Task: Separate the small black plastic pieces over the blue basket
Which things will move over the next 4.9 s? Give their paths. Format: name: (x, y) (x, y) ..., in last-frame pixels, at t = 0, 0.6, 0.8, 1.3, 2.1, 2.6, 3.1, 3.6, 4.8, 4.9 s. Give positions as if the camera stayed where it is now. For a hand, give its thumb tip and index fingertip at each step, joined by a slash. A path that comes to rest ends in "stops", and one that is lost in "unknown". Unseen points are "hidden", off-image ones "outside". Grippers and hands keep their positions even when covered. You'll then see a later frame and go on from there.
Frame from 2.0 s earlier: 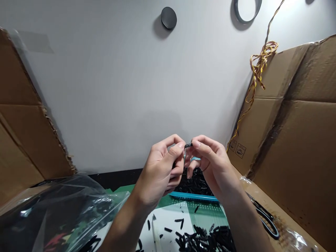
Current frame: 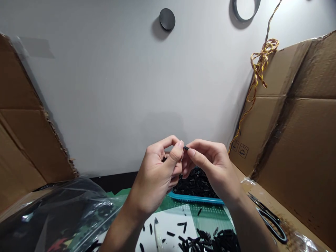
handful of small black plastic pieces: (165, 160) hidden hidden hidden (162, 163) (145, 178) (136, 177) hidden (136, 166) (136, 165)
left hand: (187, 137)/(180, 159) (184, 138)/(177, 159) (183, 139)/(175, 164) (183, 139)/(179, 166) (174, 138)/(172, 159) (143, 146)/(133, 157) (137, 145)/(123, 157) (185, 144)/(179, 167) (141, 132)/(141, 157) (142, 133)/(141, 158)
right hand: (185, 152)/(178, 161) (185, 150)/(184, 160) (185, 151)/(185, 162) (187, 147)/(187, 162) (195, 147)/(210, 175) (159, 182)/(156, 190) (167, 182)/(168, 193) (185, 159)/(189, 173) outside (154, 249)/outside

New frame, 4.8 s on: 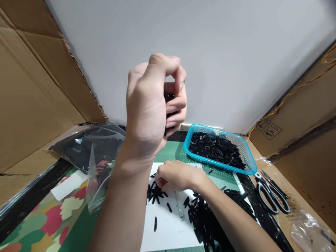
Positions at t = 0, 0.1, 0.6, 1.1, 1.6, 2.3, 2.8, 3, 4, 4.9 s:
handful of small black plastic pieces: (169, 102) (169, 101) (170, 100) (170, 100) (188, 105) (197, 111) (206, 117) (208, 117) hidden (197, 107)
small black plastic piece: hidden hidden hidden hidden (217, 111) (231, 97) (234, 94) (233, 95) (231, 97) (237, 98)
left hand: (179, 53)/(179, 88) (179, 56)/(179, 89) (184, 53)/(180, 91) (198, 60)/(177, 91) (221, 94)/(205, 118) (233, 83)/(216, 112) (231, 83)/(219, 112) (233, 86)/(222, 112) (228, 83)/(218, 104) (234, 90)/(223, 108)
right hand: (168, 186)/(165, 191) (168, 182)/(165, 188) (180, 164)/(175, 166) (166, 184)/(165, 185) (218, 115)/(217, 102) (229, 105)/(239, 96) (232, 101)/(242, 96) (232, 102)/(242, 98) (232, 108)/(240, 95) (232, 107)/(239, 102)

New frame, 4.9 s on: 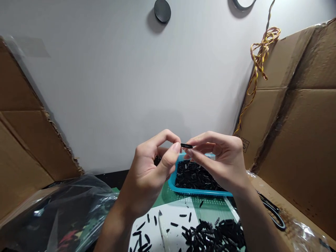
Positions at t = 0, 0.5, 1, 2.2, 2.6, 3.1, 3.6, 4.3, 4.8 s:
handful of small black plastic pieces: (158, 161) (164, 159) (171, 163) (168, 165) (170, 166) (171, 166) (170, 164) (172, 166) (170, 163)
small black plastic piece: hidden hidden hidden (173, 157) (185, 145) (188, 145) (184, 146) (187, 147) (185, 144)
left hand: (181, 143)/(180, 154) (167, 132)/(173, 144) (170, 130)/(183, 143) (175, 132)/(183, 146) (184, 138)/(183, 157) (185, 140)/(184, 163) (183, 141)/(178, 168) (186, 140)/(182, 164) (181, 137)/(179, 162)
right hand: (186, 153)/(188, 149) (184, 152)/(179, 147) (173, 161)/(168, 160) (181, 156)/(180, 160) (187, 147)/(190, 151) (191, 143)/(194, 150) (189, 144)/(189, 151) (186, 144)/(192, 153) (187, 149)/(186, 146)

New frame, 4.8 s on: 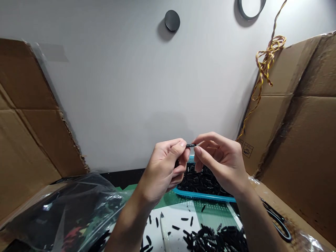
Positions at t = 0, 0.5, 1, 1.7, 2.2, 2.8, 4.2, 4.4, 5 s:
handful of small black plastic pieces: (176, 163) (169, 156) (170, 157) (173, 160) (174, 162) (176, 163) (170, 155) stops
left hand: (187, 139)/(185, 162) (191, 138)/(186, 161) (190, 139)/(184, 164) (182, 138)/(177, 163) (183, 138)/(185, 161) (177, 131)/(185, 146) (190, 137)/(183, 158) (192, 138)/(183, 156) (195, 141)/(186, 158)
right hand: (193, 151)/(193, 147) (194, 148)/(192, 148) (192, 149)/(191, 152) (190, 159)/(190, 146) (192, 146)/(190, 147) (179, 161)/(176, 161) (192, 145)/(192, 152) (191, 145)/(189, 153) (189, 152)/(184, 152)

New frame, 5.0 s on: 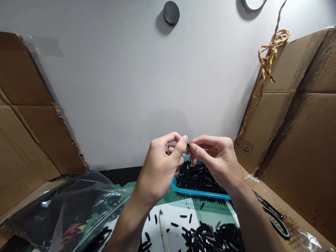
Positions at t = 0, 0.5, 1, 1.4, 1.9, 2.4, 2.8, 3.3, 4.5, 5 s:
handful of small black plastic pieces: (169, 153) hidden hidden hidden (173, 160) (172, 160) (169, 160) (177, 163) (174, 160) (176, 163)
small black plastic piece: hidden hidden hidden hidden hidden hidden hidden hidden (186, 145) (191, 141)
left hand: (193, 138)/(183, 156) (186, 132)/(179, 151) (181, 131)/(182, 151) (183, 133)/(183, 154) (185, 134)/(184, 151) (181, 132)/(184, 149) (174, 129)/(181, 143) (177, 129)/(187, 142) (183, 131)/(185, 144) (188, 135)/(190, 154)
right hand: (187, 149)/(182, 150) (189, 146)/(187, 148) (191, 144)/(188, 148) (191, 142)/(189, 150) (191, 141)/(190, 154) (195, 138)/(197, 154) (189, 148)/(190, 155) (179, 159)/(174, 161) (190, 146)/(189, 149) (196, 143)/(195, 145)

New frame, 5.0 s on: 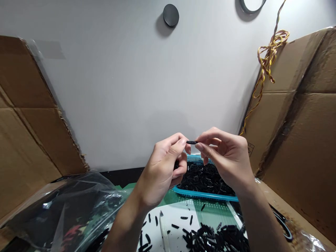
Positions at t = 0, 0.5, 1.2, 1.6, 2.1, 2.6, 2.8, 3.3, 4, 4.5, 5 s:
handful of small black plastic pieces: (176, 165) (177, 165) (171, 160) (168, 158) (177, 165) (173, 162) (177, 163) hidden hidden hidden hidden
left hand: (188, 136)/(190, 155) (190, 136)/(188, 155) (195, 137)/(186, 155) (175, 131)/(175, 138) (177, 128)/(189, 139) (187, 134)/(187, 148) (190, 136)/(191, 154) (193, 136)/(190, 150) (193, 137)/(191, 149) (194, 142)/(192, 155) (199, 145)/(195, 163)
right hand: (196, 144)/(196, 146) (195, 144)/(195, 149) (195, 147)/(199, 153) (192, 154)/(184, 147) (180, 160)/(176, 159) (196, 140)/(196, 143) (198, 141)/(199, 143) (197, 141)/(195, 140) (194, 147)/(193, 147) (197, 148)/(190, 154) (200, 155)/(197, 167)

